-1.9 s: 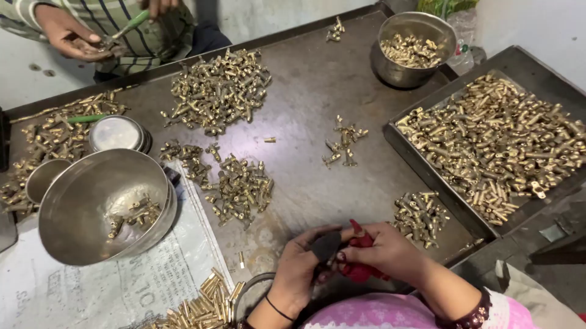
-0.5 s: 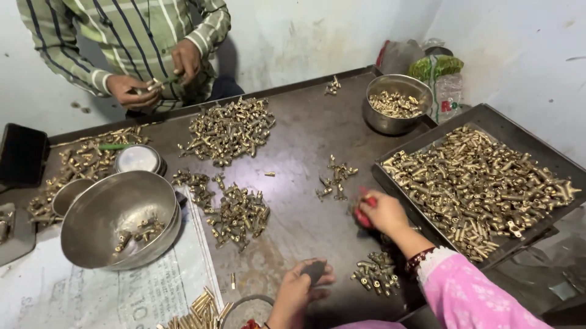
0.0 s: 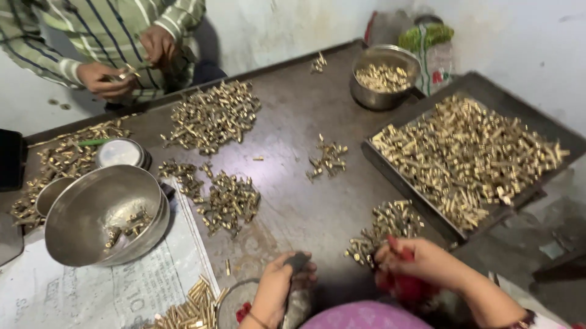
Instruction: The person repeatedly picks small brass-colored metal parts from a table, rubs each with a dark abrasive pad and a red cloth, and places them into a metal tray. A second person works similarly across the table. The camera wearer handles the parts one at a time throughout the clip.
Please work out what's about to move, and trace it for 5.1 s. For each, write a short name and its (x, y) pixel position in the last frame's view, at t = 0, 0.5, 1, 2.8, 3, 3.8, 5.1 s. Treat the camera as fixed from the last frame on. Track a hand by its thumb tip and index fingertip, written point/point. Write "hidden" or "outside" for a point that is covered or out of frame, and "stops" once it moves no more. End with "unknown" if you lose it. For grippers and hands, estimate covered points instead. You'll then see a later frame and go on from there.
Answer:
red cloth-wrapped hand tool: (406, 277) (436, 310) (454, 288) (366, 251) (399, 278) (414, 268) (390, 226)
small brass fitting: hidden (356, 240) (332, 230) (354, 213) (392, 231) (391, 217) (295, 220)
left hand: (297, 261)/(307, 258) (350, 250)/(353, 236) (322, 229)/(327, 214) (359, 171)/(368, 159) (408, 171)/(422, 143) (390, 196)/(409, 159) (296, 227)/(298, 216)
right hand: (388, 265)/(379, 260) (440, 320)/(406, 313) (466, 299)/(438, 275) (359, 243)/(362, 236) (412, 220)/(405, 197) (375, 247)/(374, 252) (390, 218)/(380, 215)

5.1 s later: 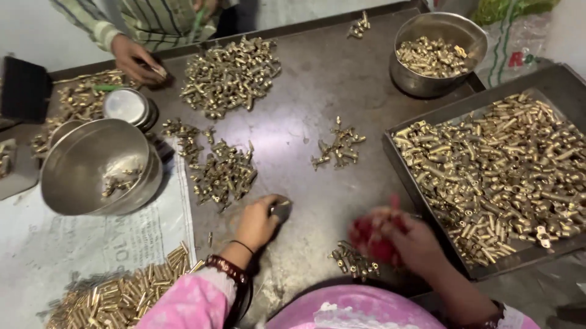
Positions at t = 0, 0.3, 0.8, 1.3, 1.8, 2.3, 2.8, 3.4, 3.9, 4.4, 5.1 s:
red cloth-wrapped hand tool: (377, 237) (356, 223) (386, 246) (363, 226) (354, 233) (355, 243) (356, 215) (393, 198) (431, 313) (411, 292) (312, 253)
small brass fitting: (282, 205) (308, 227) (324, 262) (333, 219) (327, 225) (332, 229) (338, 214) hidden hidden hidden hidden
small brass fitting: hidden hidden hidden hidden hidden hidden hidden hidden (346, 240) (303, 224) (299, 240)
left hand: (281, 212)/(287, 201) (325, 234)/(336, 220) (346, 265)/(347, 255) (315, 221)/(326, 201) (296, 204)/(306, 198) (310, 214)/(323, 205) (310, 218)/(321, 204) (313, 230)/(323, 216) (341, 241)/(341, 232) (290, 236)/(292, 222) (294, 200)/(308, 189)
right hand: (379, 229)/(371, 222) (368, 230)/(366, 208) (384, 235)/(380, 231) (349, 213)/(344, 212) (338, 231)/(332, 226) (336, 246)/(342, 233) (343, 221)/(347, 209) (383, 186)/(377, 179) (449, 319)/(426, 282) (413, 297)/(406, 273) (304, 267)/(308, 248)

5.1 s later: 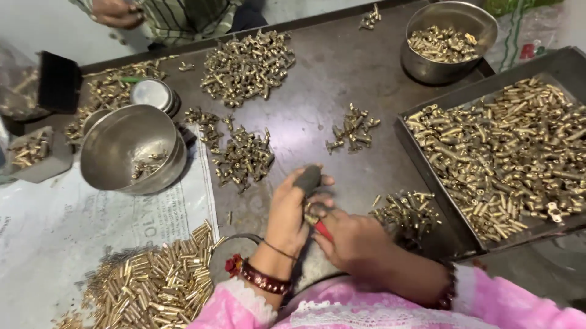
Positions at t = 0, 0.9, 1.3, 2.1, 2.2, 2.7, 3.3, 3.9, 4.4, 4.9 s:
red cloth-wrapped hand tool: (323, 231) (336, 279) (352, 276) (420, 279) (420, 283) (433, 247) (395, 255) (428, 262) (394, 248) (383, 237)
small brass fitting: (311, 218) (333, 240) (338, 239) (345, 209) (346, 206) (349, 193) (361, 210) (381, 236) (373, 231) (356, 219)
left hand: (307, 178)/(320, 168) (338, 200)/(348, 192) (326, 244)/(335, 222) (361, 198)/(358, 190) (377, 197)/(371, 183) (360, 202)/(370, 198) (371, 246)/(373, 245) (370, 221)/(376, 209) (344, 203)/(352, 194) (345, 198)/(355, 183)
right hand: (316, 243)/(319, 226) (327, 261)/(334, 258) (339, 264)/(339, 264) (412, 268)/(407, 267) (413, 274)/(410, 273) (436, 240)/(432, 230) (390, 250)/(386, 233) (420, 246)/(421, 243) (387, 240)/(375, 227) (369, 232)/(368, 221)

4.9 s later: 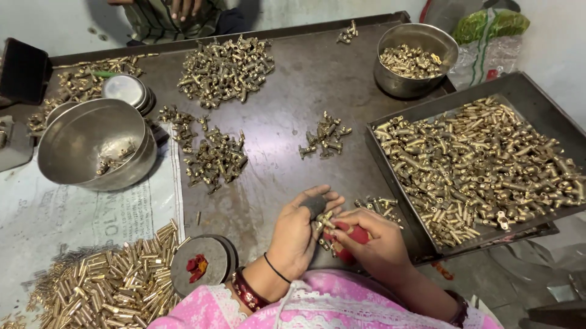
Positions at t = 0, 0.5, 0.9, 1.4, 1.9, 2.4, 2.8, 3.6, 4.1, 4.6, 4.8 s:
red cloth-wrapped hand tool: (351, 240) (339, 183) (363, 166) (400, 309) (421, 324) (415, 316) (363, 290) (311, 283) (320, 308) (350, 287) (366, 282)
small brass fitting: (326, 222) (325, 186) hidden hidden hidden hidden hidden hidden hidden hidden hidden
small brass fitting: hidden hidden hidden (320, 236) (294, 217) (282, 211) (310, 245) (291, 242) (294, 257) (257, 233) hidden
left hand: (316, 201)/(327, 188) (292, 194)/(303, 187) (293, 207)/(304, 196) (312, 239)/(321, 232) (290, 217)/(293, 209) (277, 223)/(285, 207) (303, 263)/(313, 241) (292, 207)/(304, 182) (296, 229)/(307, 204) (253, 255)/(258, 223) (211, 259)/(219, 234)
right hand: (337, 235)/(337, 225) (329, 185)/(332, 177) (356, 156)/(358, 153) (403, 281)/(390, 272) (429, 312)/(414, 289) (406, 306)/(394, 286) (345, 280)/(335, 261) (293, 266)/(289, 254) (290, 294)/(299, 307) (333, 281)/(325, 283) (350, 275)/(342, 274)

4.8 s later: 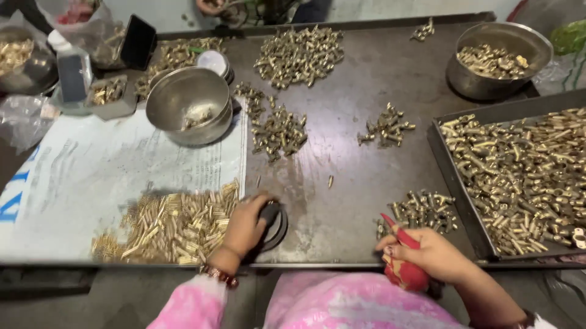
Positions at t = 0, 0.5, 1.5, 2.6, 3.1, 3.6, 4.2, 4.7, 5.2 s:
red cloth-wrapped hand tool: (405, 262) (411, 264) (388, 241) (383, 231) (384, 218) (433, 224) (450, 259) (450, 303) (444, 305)
small brass fitting: hidden hidden hidden (358, 223) (369, 202) (362, 136) hidden hidden hidden
left hand: (263, 214)/(272, 194) (323, 180)/(311, 172) (364, 230)/(365, 231) (342, 194)/(351, 194) (352, 190)/(365, 189) (358, 146)/(364, 136) (394, 185)/(403, 177) (348, 184)/(357, 182) (337, 195)/(336, 183)
right hand: (390, 253)/(381, 252) (400, 257)/(394, 253) (386, 246)/(386, 222) (374, 226)/(368, 215) (375, 216)/(381, 204) (426, 217)/(429, 210) (450, 247)/(451, 248) (451, 289)/(452, 283) (445, 314)/(445, 286)

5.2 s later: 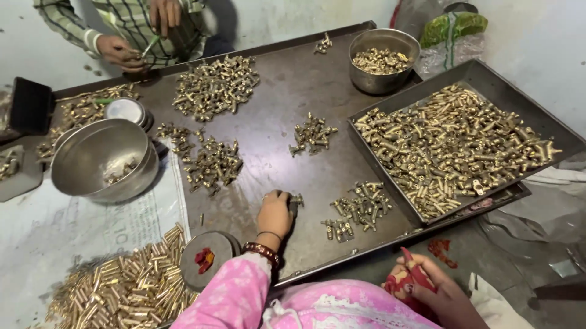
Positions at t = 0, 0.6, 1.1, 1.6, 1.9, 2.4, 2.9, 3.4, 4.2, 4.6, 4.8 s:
red cloth-wrapped hand tool: (408, 282) (403, 279) (316, 269) (251, 293) (228, 265) (298, 295) (358, 251) (368, 258) (343, 265) (392, 232) (380, 233)
small brass fitting: (297, 199) (285, 214) (268, 236) (232, 228) (212, 224) (230, 219) (248, 215) hidden hidden (330, 230) (325, 224)
left hand: (291, 208)/(288, 197) (233, 252)/(234, 228) (250, 247)/(262, 231) (185, 188)/(204, 176) (205, 192)/(219, 170) (256, 218)/(274, 200) (236, 222)/(241, 204) (269, 229)/(268, 220) (321, 260)/(323, 260) (324, 240)/(325, 232) (310, 225)/(322, 217)
right hand: (411, 290)/(404, 264) (402, 277)/(393, 259) (301, 265)/(296, 257) (222, 263)/(231, 255) (217, 247)/(221, 234) (260, 269)/(264, 262) (339, 241)/(330, 243) (359, 250)/(352, 249) (341, 263)/(335, 242) (391, 213)/(383, 214) (370, 221)/(363, 216)

